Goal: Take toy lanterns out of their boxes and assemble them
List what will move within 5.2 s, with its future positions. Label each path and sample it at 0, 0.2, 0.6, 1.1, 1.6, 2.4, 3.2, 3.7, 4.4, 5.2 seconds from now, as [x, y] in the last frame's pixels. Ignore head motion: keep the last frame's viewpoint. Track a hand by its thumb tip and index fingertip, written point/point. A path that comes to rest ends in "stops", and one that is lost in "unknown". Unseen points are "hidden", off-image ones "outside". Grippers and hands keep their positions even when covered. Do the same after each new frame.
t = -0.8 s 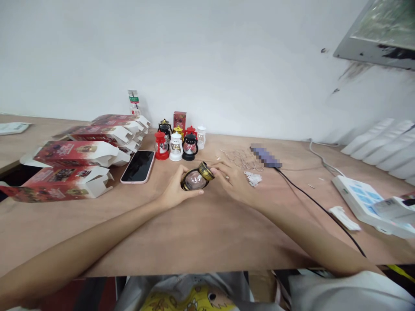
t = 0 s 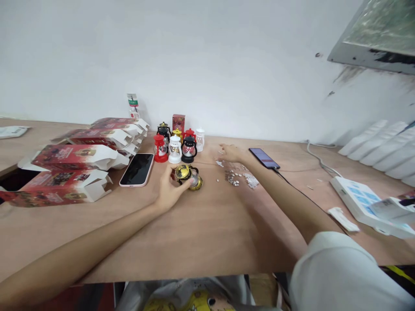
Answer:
black and gold toy lantern: [187, 176] [186, 177] [183, 173] [181, 172] [178, 174] [179, 175] [188, 189] stops
left hand: [192, 178]/[183, 171] [192, 178]/[186, 168] [194, 178]/[183, 163] [181, 176]/[180, 170] [178, 173]/[174, 170] [178, 173]/[175, 170] [187, 189]/[188, 180] [186, 188]/[188, 180] [185, 186]/[188, 180] [183, 190]/[187, 180]
right hand: [217, 160]/[219, 146] [217, 158]/[219, 147] [219, 155]/[226, 139] [205, 198]/[194, 194] [208, 202]/[199, 200] [197, 230]/[193, 198] [205, 201]/[207, 177] [204, 202]/[206, 178] [202, 204]/[208, 177] [202, 207]/[200, 182]

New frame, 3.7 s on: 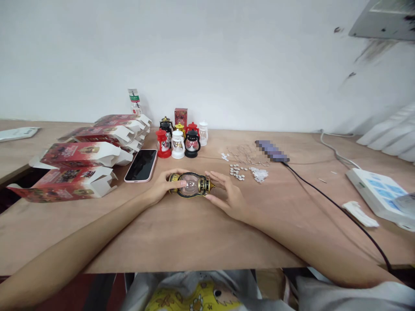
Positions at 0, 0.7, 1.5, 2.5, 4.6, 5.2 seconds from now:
black and gold toy lantern: [190, 184] [189, 184] [189, 186] [195, 178] [206, 156] [206, 156]
red printed cardboard box: [80, 155] [80, 155] [80, 155] [80, 155] [174, 175] [185, 181]
right hand: [207, 197]/[209, 172] [206, 199]/[210, 172] [205, 202]/[203, 177] [221, 181]/[213, 165] [203, 172]/[186, 174] [210, 187]/[203, 194]

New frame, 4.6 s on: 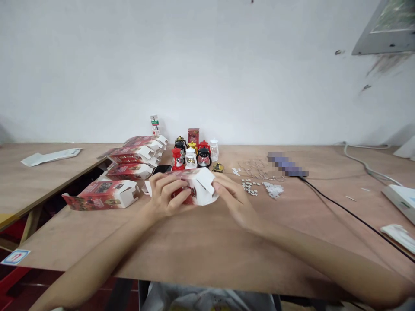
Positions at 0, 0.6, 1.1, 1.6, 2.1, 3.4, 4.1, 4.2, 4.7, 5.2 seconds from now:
red printed cardboard box: [189, 187] [199, 193] [197, 195] [194, 190] [194, 192] [187, 199] [190, 197] [191, 197] [191, 198] [188, 179]
right hand: [215, 184]/[200, 187] [222, 199]/[215, 205] [214, 199]/[207, 188] [211, 185]/[203, 181] [210, 188]/[210, 184] [203, 199]/[204, 190] [205, 195]/[205, 187] [205, 194]/[205, 187] [201, 199]/[201, 187] [200, 208]/[197, 201]

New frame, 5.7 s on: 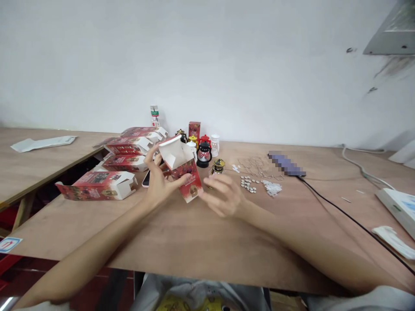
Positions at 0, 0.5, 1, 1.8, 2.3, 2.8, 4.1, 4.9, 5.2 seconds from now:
black and gold toy lantern: [217, 169] [215, 175] [195, 166] [197, 162] [199, 172] hidden hidden hidden hidden
red printed cardboard box: [185, 175] [191, 184] [193, 200] [198, 192] [198, 192] [198, 189] [222, 100] [205, 130] [205, 130]
left hand: [190, 175]/[163, 146] [195, 188]/[193, 165] [201, 195]/[178, 170] [201, 194]/[187, 166] [201, 196]/[186, 157] [200, 195]/[201, 166] [205, 209]/[202, 186] stops
right hand: [207, 196]/[195, 196] [216, 182]/[212, 165] [203, 157]/[193, 140] [193, 171]/[193, 148] [199, 176]/[194, 173] [207, 165]/[200, 137] [222, 107]/[228, 83] [205, 117]/[201, 106] [150, 143]/[140, 138]

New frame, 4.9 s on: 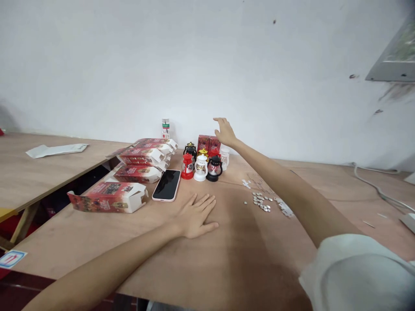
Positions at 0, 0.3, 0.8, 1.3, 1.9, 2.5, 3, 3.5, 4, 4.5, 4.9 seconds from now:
black toy lantern: [215, 168] [215, 168] [215, 168] [217, 171] [215, 192] [226, 196] [229, 207] [229, 206] [229, 206] [230, 209] [231, 206]
left hand: [219, 227]/[216, 202] [219, 227]/[217, 203] [218, 226]/[217, 202] [220, 223]/[218, 201] [216, 198]/[211, 191] [222, 204]/[219, 187] [220, 210]/[227, 199] [222, 210]/[227, 197] [221, 210]/[227, 198] [226, 217]/[231, 203] [229, 216]/[231, 198]
right hand: [217, 131]/[213, 120] [167, 155]/[157, 150] [142, 194]/[138, 175] [219, 173]/[218, 167] [232, 211]/[221, 203] [247, 207]/[239, 208] [246, 206]/[241, 206] [241, 202]/[240, 205] [242, 200]/[241, 202] [236, 213]/[232, 215] [245, 205]/[237, 199]

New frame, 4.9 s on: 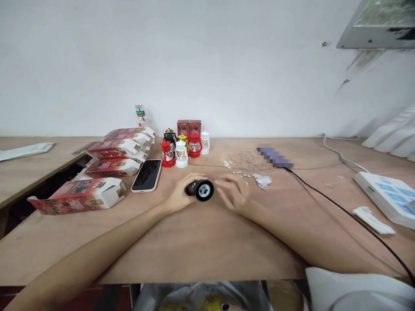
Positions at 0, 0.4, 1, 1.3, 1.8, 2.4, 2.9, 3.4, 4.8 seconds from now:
left hand: [206, 199]/[208, 181] [204, 194]/[203, 175] [204, 192]/[201, 175] [204, 193]/[201, 176] [205, 197]/[205, 180] [209, 201]/[209, 184] [207, 200]/[208, 181] [205, 197]/[203, 177] [208, 203]/[208, 182]
right hand: [220, 187]/[214, 182] [225, 180]/[232, 172] [225, 180]/[225, 172] [223, 180]/[216, 178] [220, 180]/[219, 181] [213, 193]/[211, 194] [226, 178]/[222, 177] [224, 180]/[223, 182] [215, 194]/[212, 194]

